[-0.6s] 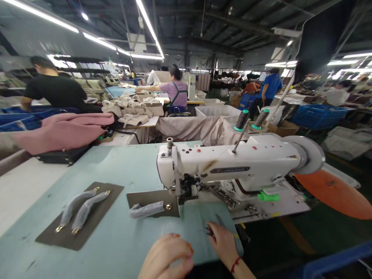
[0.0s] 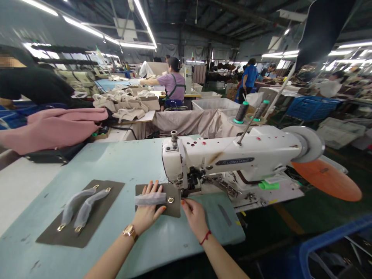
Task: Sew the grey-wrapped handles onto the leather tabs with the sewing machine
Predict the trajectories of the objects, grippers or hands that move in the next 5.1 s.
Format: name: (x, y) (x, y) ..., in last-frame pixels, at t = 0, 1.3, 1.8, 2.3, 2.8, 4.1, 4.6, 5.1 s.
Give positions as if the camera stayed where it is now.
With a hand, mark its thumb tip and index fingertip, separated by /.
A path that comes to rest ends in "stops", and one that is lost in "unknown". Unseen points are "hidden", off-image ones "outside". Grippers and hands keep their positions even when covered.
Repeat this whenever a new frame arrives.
leather tab with one grey-wrapped handle: (158, 200) (145, 206) (145, 204) (147, 204) (147, 204) (146, 202) (147, 197) (156, 189)
small dark thread snips: (188, 205) (188, 196) (187, 196) (188, 198) (188, 207) (187, 207) (188, 201) (187, 195)
left hand: (165, 203)/(163, 186) (173, 202)/(175, 187) stops
right hand: (183, 200)/(179, 204) (181, 194)/(178, 200) (180, 193)/(178, 198) (180, 195)/(179, 203) (181, 204)/(178, 214) (181, 204)/(183, 219) (181, 198)/(184, 210) (180, 190)/(177, 200)

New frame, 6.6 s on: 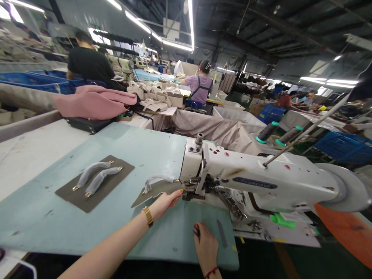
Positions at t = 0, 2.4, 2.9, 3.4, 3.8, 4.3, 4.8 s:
leather tab with one grey-wrapped handle: (158, 190) (152, 212) (158, 228) (174, 232) (177, 229) (174, 229) (174, 235)
small dark thread snips: (196, 230) (182, 199) (185, 201) (189, 202) (191, 200) (192, 215) (191, 226)
right hand: (200, 233)/(196, 228) (178, 193)/(173, 199) (180, 195)/(177, 202) (183, 197)/(184, 208) (184, 196)/(182, 203) (183, 213)/(184, 219) (184, 219)/(179, 224)

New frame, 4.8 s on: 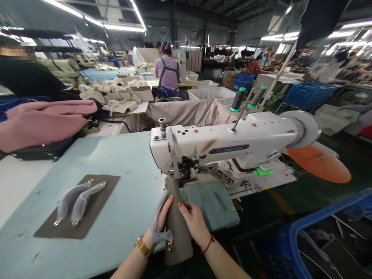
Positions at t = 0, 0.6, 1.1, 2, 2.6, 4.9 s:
leather tab with one grey-wrapped handle: (176, 220) (176, 217) (172, 207) (168, 199) stops
small dark thread snips: (188, 207) (187, 203) (185, 191) (187, 184) (186, 184) hidden
left hand: (171, 199)/(173, 193) (171, 195)/(176, 191) (170, 183)/(175, 179) unknown
right hand: (180, 204)/(178, 209) (178, 201)/(179, 209) (176, 189)/(177, 196) (178, 181)/(179, 189) (179, 181)/(180, 189) unknown

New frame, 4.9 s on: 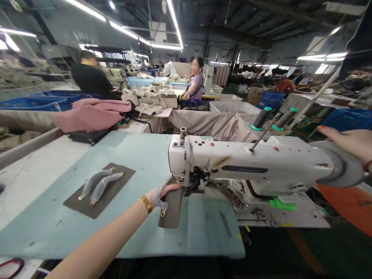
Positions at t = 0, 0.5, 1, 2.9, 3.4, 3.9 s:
leather tab with one grey-wrapped handle: (171, 203) (172, 201) (173, 195) (167, 197) (167, 197) (165, 192)
small dark thread snips: hidden outside hidden hidden hidden (271, 206)
sewing machine handwheel: hidden (338, 164) (342, 165) hidden hidden (316, 163)

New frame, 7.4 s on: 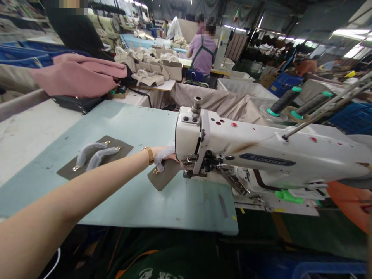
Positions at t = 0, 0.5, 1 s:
leather tab with one grey-wrapped handle: (166, 167) (168, 173) (171, 178)
small dark thread snips: hidden (266, 200) (190, 185)

